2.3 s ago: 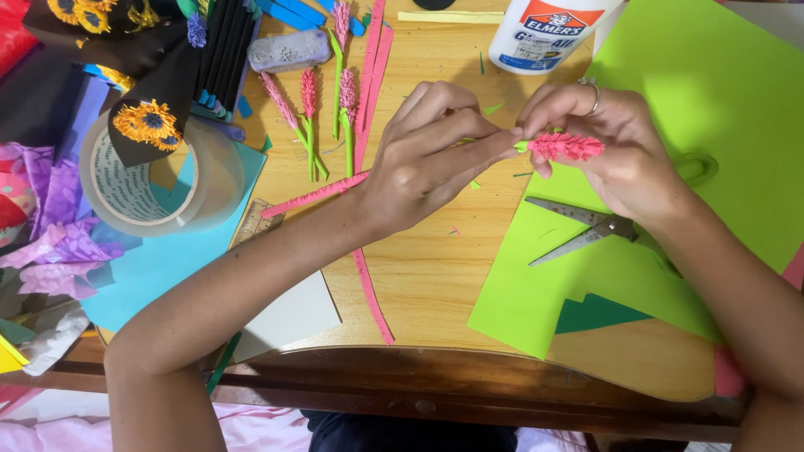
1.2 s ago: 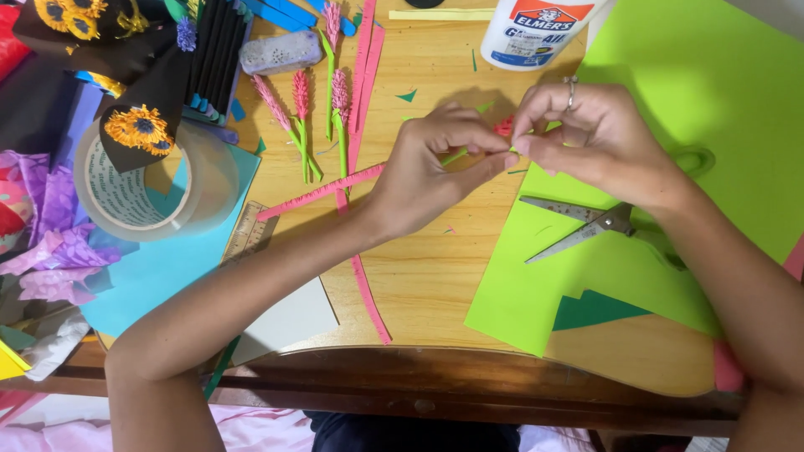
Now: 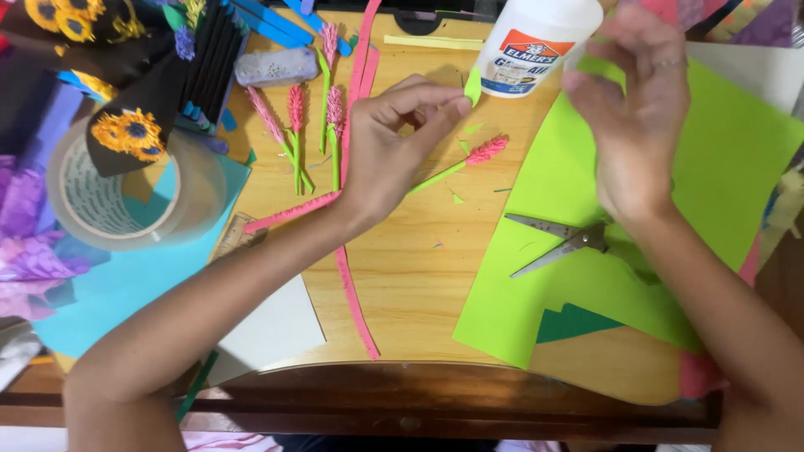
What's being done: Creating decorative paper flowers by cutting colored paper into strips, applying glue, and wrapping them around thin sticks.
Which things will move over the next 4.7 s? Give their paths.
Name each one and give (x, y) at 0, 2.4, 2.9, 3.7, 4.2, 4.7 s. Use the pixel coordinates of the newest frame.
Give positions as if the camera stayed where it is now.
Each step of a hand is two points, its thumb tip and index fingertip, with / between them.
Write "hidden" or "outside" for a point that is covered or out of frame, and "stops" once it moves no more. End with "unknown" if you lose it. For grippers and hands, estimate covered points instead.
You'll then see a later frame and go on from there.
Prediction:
small green paper leaf: (474, 85) (447, 101) (450, 93) (477, 110) (469, 109) (470, 116)
Elmer's glue bottle: (533, 48) hidden (546, 66) (487, 82) stops
left hand: (465, 110)/(469, 98) (443, 114)/(458, 113) (441, 109)/(446, 102) (466, 133)/(472, 123) stops

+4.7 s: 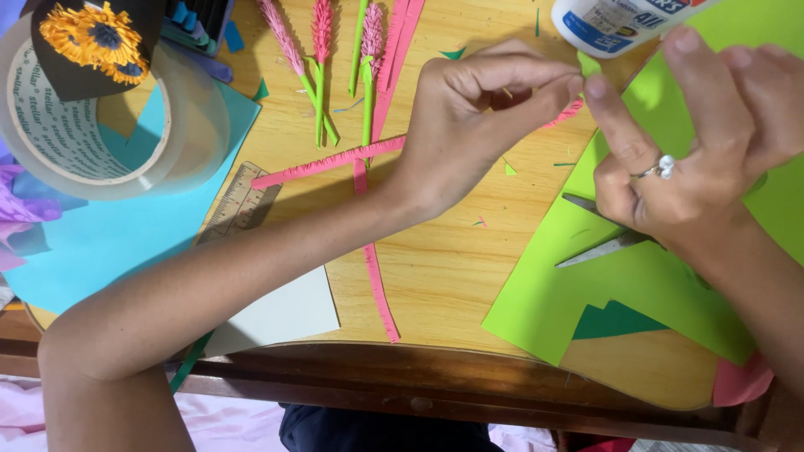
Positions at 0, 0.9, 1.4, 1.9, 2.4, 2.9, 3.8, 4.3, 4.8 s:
pink paper flower with green stem: (553, 122) (553, 122) (513, 134) (576, 111) (648, 48) (651, 50) (640, 41) (649, 42) (652, 42)
small green paper leaf: (588, 65) hidden hidden hidden (592, 8) (609, 18) (625, 21) (617, 33) (620, 33)
left hand: (573, 90)/(588, 79) (510, 5)/(506, 27) (504, 3)/(502, 31) outside/(393, 8) (564, 25)/(573, 4) (582, 51)/(588, 31) (595, 70)/(609, 63) (606, 80)/(621, 58) (614, 79)/(617, 78)
right hand: (639, 148)/(588, 71) (562, 163)/(543, 164) (512, 193)/(513, 193) (584, 144)/(604, 110) (621, 127)/(666, 61) (603, 132)/(660, 58) (576, 108)/(666, 59) (583, 102)/(686, 55) (605, 88)/(686, 48)

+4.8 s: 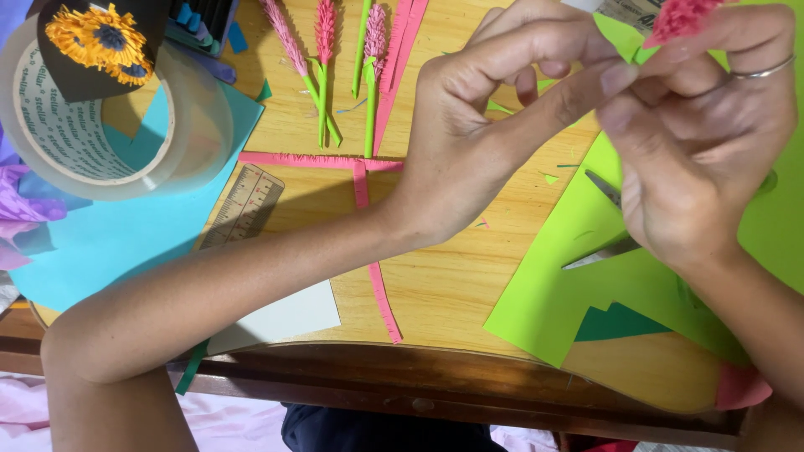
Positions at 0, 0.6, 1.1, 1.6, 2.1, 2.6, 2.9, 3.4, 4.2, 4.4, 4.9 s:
pink paper flower with green stem: (653, 45) (646, 52) (635, 52) (644, 57) (658, 54) (673, 60) (670, 62) (678, 125) (669, 124) (671, 125) (658, 82)
small green paper leaf: (621, 36) (627, 11) (619, 25) (626, 28) (631, 43) (647, 49) (639, 55) (644, 116) (640, 111) (642, 110) (630, 73)
left hand: (614, 82)/(617, 82) (608, 54)/(603, 104) (605, 67)/(614, 69) (607, 75)/(624, 64) (621, 88)/(625, 58) (632, 96)/(638, 77) (621, 93)/(641, 72) (630, 140)/(652, 124) (625, 141)/(636, 122) (627, 141)/(639, 122) (631, 110)/(647, 103)
right hand: (606, 91)/(688, 51) (614, 88)/(682, 70) (612, 86)/(694, 71) (620, 79)/(659, 100) (627, 83)/(674, 96) (635, 82)/(671, 94) (628, 79)/(676, 92) (633, 128)/(749, 89) (627, 136)/(704, 88) (627, 135)/(691, 86) (610, 115)/(708, 26)

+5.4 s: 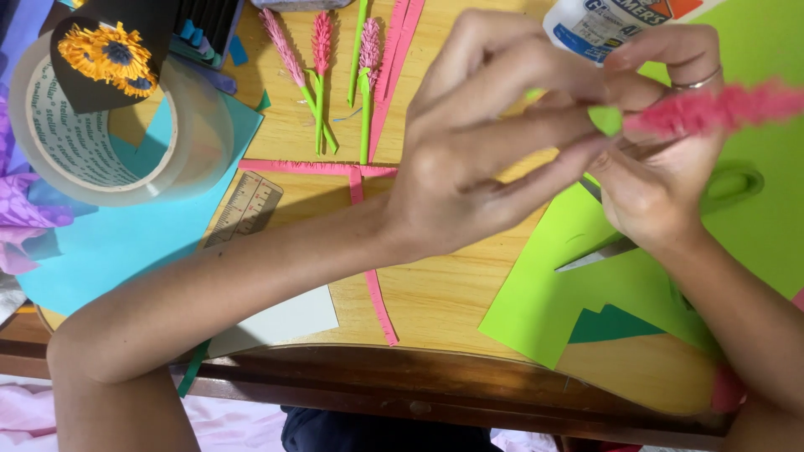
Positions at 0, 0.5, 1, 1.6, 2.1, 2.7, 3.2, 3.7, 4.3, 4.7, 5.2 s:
pink paper flower with green stem: (633, 124) (647, 148) (633, 98) (638, 70) (634, 62) (613, 84) (613, 95) (617, 97) (622, 108) (616, 107) (608, 117)
small green paper leaf: (605, 119) (621, 144) (605, 93) (612, 61) (611, 67) (611, 106) (621, 110) (631, 112) (604, 115) (600, 113) (593, 121)
left hand: (621, 136)/(614, 118) (625, 153)/(611, 138) (609, 122)/(610, 117) (611, 134)/(614, 87) (591, 103)/(611, 79) (596, 113)/(605, 80) (598, 122)/(606, 96) (596, 113)/(598, 79) (592, 115)/(596, 93) (596, 113)/(592, 97) (596, 111)/(583, 109)
right hand: (573, 136)/(630, 67) (570, 149)/(633, 84) (594, 142)/(671, 71) (602, 125)/(665, 73) (588, 116)/(657, 64) (609, 106)/(714, 54) (606, 106)/(722, 50) (611, 126)/(722, 47) (603, 123)/(712, 57) (597, 119)/(699, 61) (583, 121)/(683, 71)

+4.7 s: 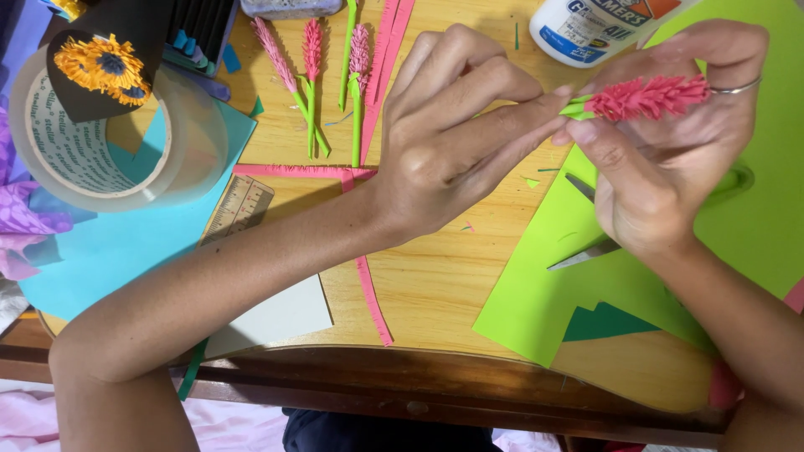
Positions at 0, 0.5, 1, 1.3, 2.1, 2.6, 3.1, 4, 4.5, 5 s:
pink paper flower with green stem: (592, 107) (584, 117) (578, 124) (580, 128) (588, 96) (571, 38) (586, 55) (579, 68) (573, 75) (569, 80)
small green paper leaf: (577, 113) (570, 120) (566, 127) (580, 135) (599, 103) (589, 40) (575, 36) (556, 61) (553, 62) (545, 74)
left hand: (570, 112)/(565, 97) (569, 111)/(557, 109) (563, 120)/(553, 121) (573, 131)/(562, 128) (570, 131)/(578, 107) (553, 90)/(561, 61) (556, 86)/(574, 45) (564, 96)/(572, 88) (570, 106)/(583, 87) (572, 106)/(589, 90)
right hand: (577, 119)/(672, 60) (563, 121)/(657, 70) (558, 130)/(647, 83) (567, 132)/(655, 76) (578, 116)/(625, 26) (558, 114)/(615, 22) (541, 118)/(599, 68) (540, 125)/(596, 71) stops

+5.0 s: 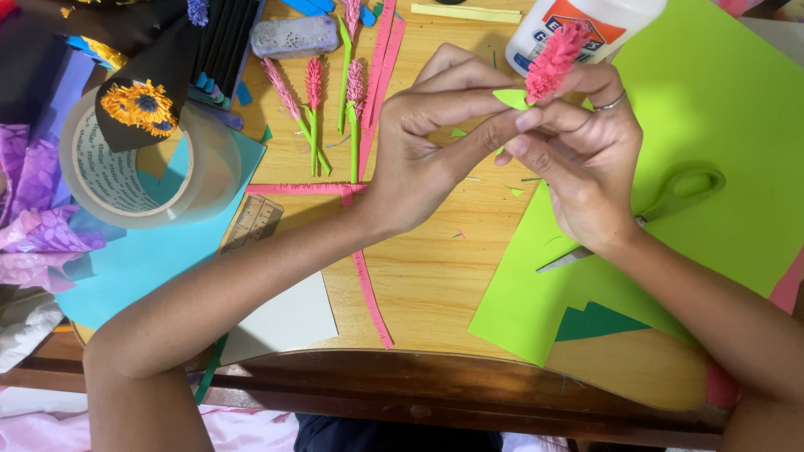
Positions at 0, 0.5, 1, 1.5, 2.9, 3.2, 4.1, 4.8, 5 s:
pink paper flower with green stem: (530, 102) (542, 164) (543, 235) (593, 167) (602, 217) (602, 213) stops
small green paper leaf: (510, 98) (538, 165) (572, 244) hidden hidden hidden hidden hidden hidden
left hand: (529, 124)/(541, 110) (535, 150)/(547, 135) (546, 238)/(549, 204) (581, 152)/(589, 146) (612, 209)/(589, 190) (610, 199)/(579, 188) (606, 210)/(558, 198) (610, 201)/(568, 198) (610, 203)/(563, 204)
right hand: (513, 141)/(560, 91) (535, 125)/(555, 114) (540, 108)/(535, 118) (801, 114)/(719, 136) (636, 228)/(666, 204) (644, 252)/(671, 206) (662, 215)/(655, 222) (646, 265)/(690, 203) (671, 238)/(680, 210)

